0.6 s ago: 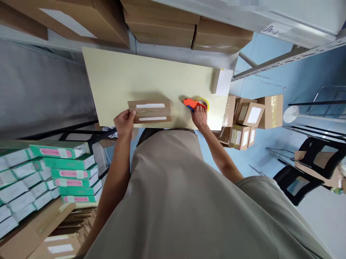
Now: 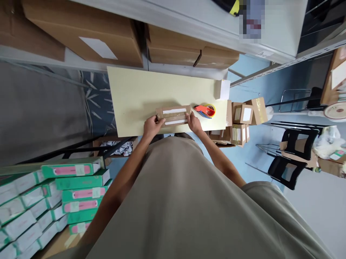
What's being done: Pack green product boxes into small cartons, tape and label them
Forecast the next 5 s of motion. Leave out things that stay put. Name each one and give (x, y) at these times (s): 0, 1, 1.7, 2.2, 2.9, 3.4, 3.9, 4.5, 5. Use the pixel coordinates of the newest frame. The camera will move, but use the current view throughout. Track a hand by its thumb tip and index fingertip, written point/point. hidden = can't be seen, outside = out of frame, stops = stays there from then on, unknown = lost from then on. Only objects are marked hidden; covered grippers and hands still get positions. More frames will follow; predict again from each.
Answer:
small brown carton with white label: (174, 116) (158, 101) stops
orange and blue tape dispenser: (205, 111) (205, 111) (202, 111) (196, 137) (196, 158) (195, 152) (199, 122) (191, 113) (190, 116)
left hand: (164, 120)/(162, 121) (152, 114)/(137, 106) (193, 127)/(190, 125) (194, 149)/(194, 147) (194, 157)/(191, 154) (189, 149)/(186, 149) (165, 125)/(165, 126) (158, 115)/(156, 115) (159, 114)/(155, 113)
right hand: (185, 113)/(188, 112) (192, 117)/(192, 110) (199, 116)/(196, 118) (194, 142)/(192, 142) (198, 166)/(197, 160) (196, 158)/(199, 154) (200, 128)/(205, 126) (190, 118)/(195, 117) (188, 121)/(192, 119)

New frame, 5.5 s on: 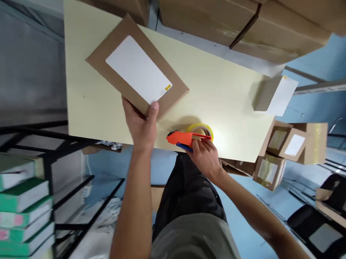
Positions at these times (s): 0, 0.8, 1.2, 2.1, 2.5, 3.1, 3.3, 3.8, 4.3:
small brown carton with white label: (138, 69) (151, 81) (144, 86) (128, 100) (138, 111) (138, 110) (137, 110) (137, 109) (127, 106)
orange and blue tape dispenser: (190, 137) (201, 100) (161, 125) (207, 109) (215, 110) (195, 97) (199, 88) (204, 82) (210, 67)
left hand: (162, 103)/(138, 80) (155, 115)/(135, 74) unknown
right hand: (184, 147)/(190, 144) (195, 110)/(201, 103) (168, 133)/(164, 132) (197, 119)/(201, 114) (212, 118)/(213, 121) (194, 111)/(197, 109) (194, 99)/(198, 100) (192, 84)/(194, 86) (189, 75)/(199, 100)

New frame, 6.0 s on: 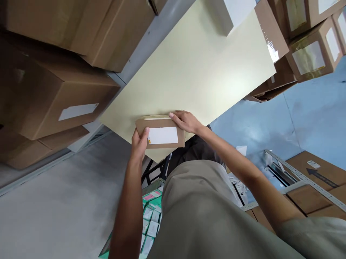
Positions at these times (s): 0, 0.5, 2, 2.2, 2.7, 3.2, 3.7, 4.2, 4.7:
small brown carton with white label: (161, 132) (160, 130) (192, 79) (195, 71) stops
left hand: (148, 128)/(146, 125) (154, 125)/(143, 116) (193, 107)/(172, 94) (192, 69)/(170, 43) (237, 11)/outside (237, 2)/outside outside outside outside
right hand: (168, 113)/(170, 123) (177, 115)/(177, 108) (229, 75)/(215, 68) (238, 27)/(226, 12) (240, 13)/(225, 21) outside outside/(230, 24) (224, 31)/(218, 17) outside

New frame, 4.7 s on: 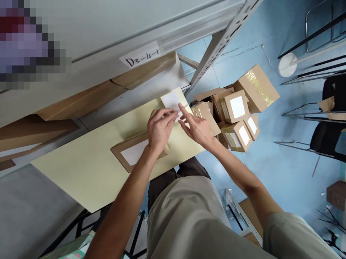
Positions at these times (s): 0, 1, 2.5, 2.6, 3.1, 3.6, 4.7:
white label with yellow corner mark: (174, 108) (184, 126) (185, 133) (178, 140) (138, 195) (107, 235) (89, 227)
left hand: (175, 114)/(179, 112) (175, 118)/(175, 118) (175, 135)/(176, 128) (169, 152)/(163, 138) (125, 209)/(130, 204) outside/(94, 240) outside
right hand: (180, 122)/(177, 106) (181, 138)/(180, 136) (185, 151)/(184, 147) (176, 159)/(176, 153) (115, 229)/(133, 208) outside/(112, 244) (78, 250)/(116, 236)

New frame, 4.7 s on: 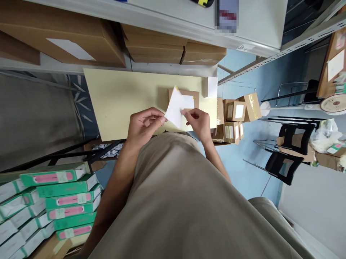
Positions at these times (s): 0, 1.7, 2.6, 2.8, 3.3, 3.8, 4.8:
white label with yellow corner mark: (175, 108) (166, 113) (183, 105) (187, 106) (191, 106) (187, 114) (182, 101)
left hand: (165, 119)/(163, 119) (91, 91)/(89, 99) (182, 107)/(177, 109) (185, 110)/(180, 111) (188, 116)/(183, 111) (179, 108)/(174, 107) (172, 102)/(171, 102)
right hand: (181, 108)/(188, 119) (177, 120)/(178, 124) (183, 120)/(179, 120) (197, 103)/(192, 103) (198, 105)/(196, 107) (201, 118)/(201, 122) (193, 101)/(195, 104)

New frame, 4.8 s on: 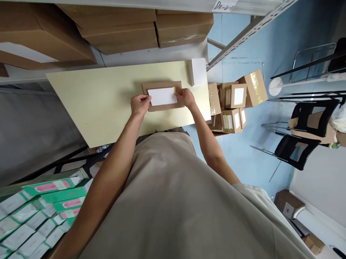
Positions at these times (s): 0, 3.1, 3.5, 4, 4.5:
left hand: (151, 98)/(151, 98) (152, 96)/(153, 96) (152, 96)/(153, 96) (150, 96)/(152, 96) (150, 97)/(145, 93)
right hand: (176, 93)/(178, 97) (169, 93)/(171, 95) (167, 95)/(169, 96) (157, 99)/(158, 100) (151, 95)/(154, 97)

